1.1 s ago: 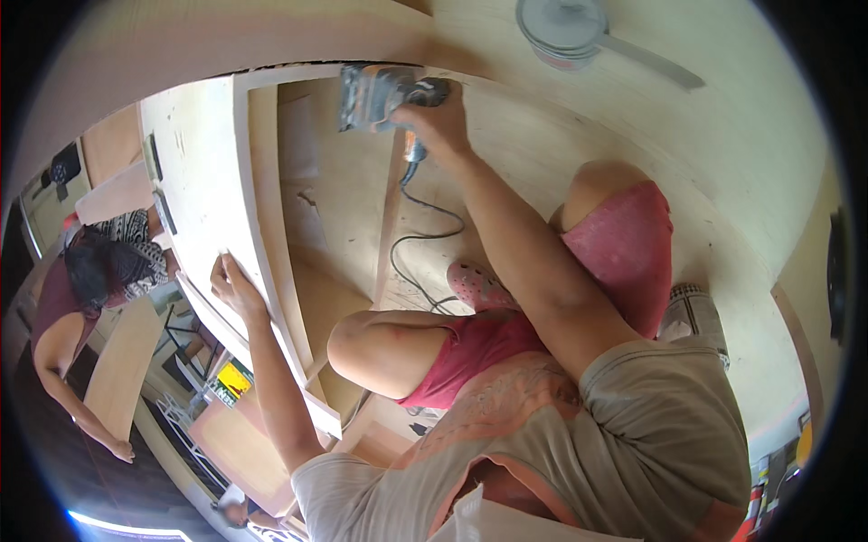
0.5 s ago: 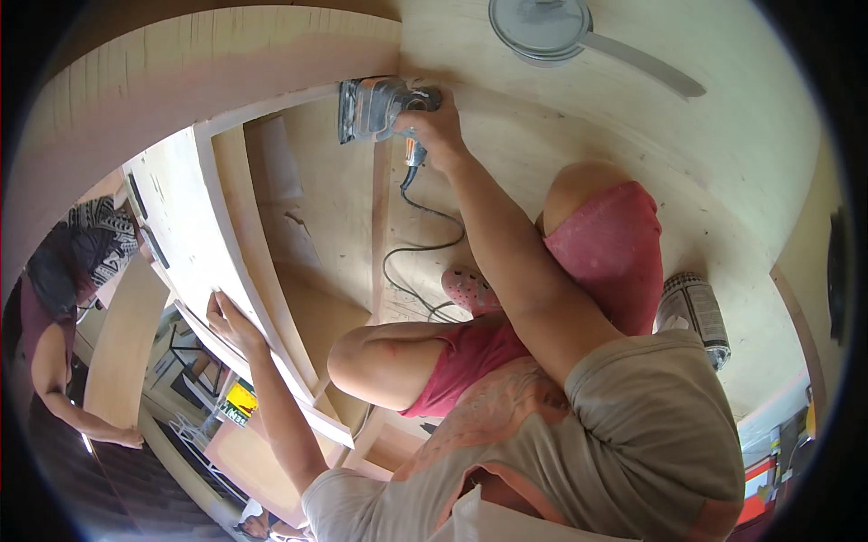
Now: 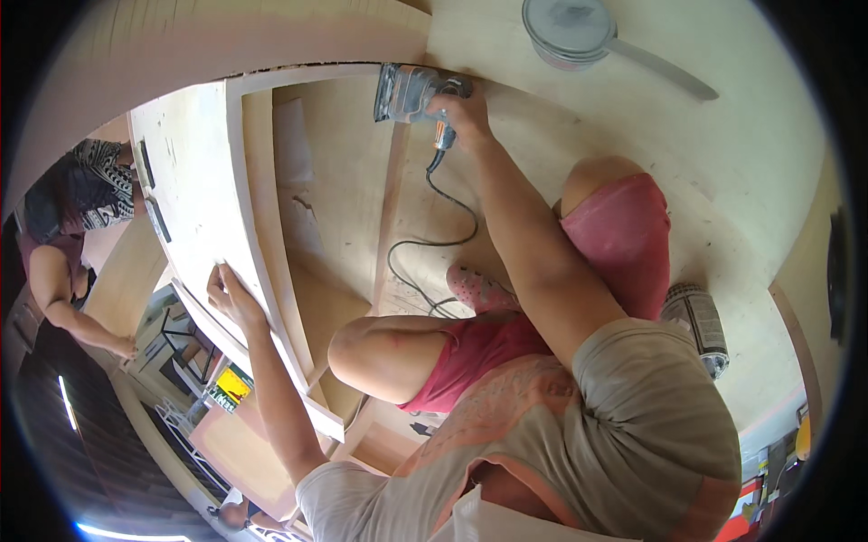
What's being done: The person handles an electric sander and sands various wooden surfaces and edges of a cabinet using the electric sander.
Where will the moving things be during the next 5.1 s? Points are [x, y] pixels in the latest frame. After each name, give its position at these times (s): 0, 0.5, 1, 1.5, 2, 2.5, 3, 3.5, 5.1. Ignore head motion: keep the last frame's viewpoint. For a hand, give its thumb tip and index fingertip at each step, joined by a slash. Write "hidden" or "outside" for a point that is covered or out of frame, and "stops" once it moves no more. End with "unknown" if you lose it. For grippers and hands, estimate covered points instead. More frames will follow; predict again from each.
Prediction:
gray and orange electric sander: [418, 93] [396, 92] [383, 92] [381, 90] [348, 99] [342, 106] [410, 123] [415, 118] [426, 86]
right hand: [429, 105]/[450, 84] [410, 104]/[442, 84] [396, 105]/[431, 82] [394, 105]/[433, 83] [365, 115]/[412, 79] [360, 121]/[406, 78] [423, 142]/[445, 93] [427, 136]/[443, 95] [448, 104]/[447, 98]

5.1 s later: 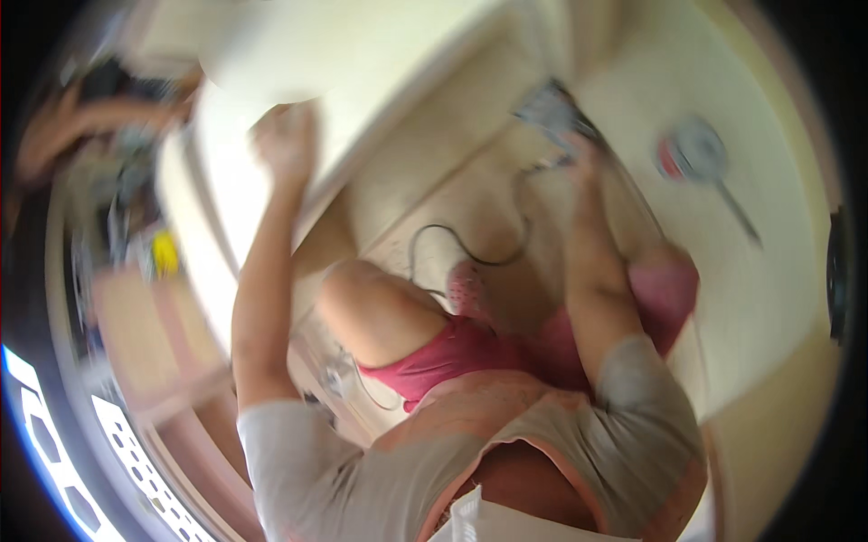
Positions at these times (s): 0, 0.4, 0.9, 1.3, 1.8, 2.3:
gray and orange electric sander: [553, 114] [565, 119] [560, 105] [564, 97] [555, 91] [546, 69]
left hand: [305, 111]/[283, 108] [312, 101]/[289, 99] [311, 96]/[287, 95] [312, 90]/[288, 90] [312, 91]/[288, 89] [319, 99]/[292, 98]
right hand: [559, 140]/[559, 135] [568, 136]/[574, 133] [567, 124]/[572, 122] [566, 118]/[571, 117] [561, 112]/[572, 118] [558, 96]/[572, 93]

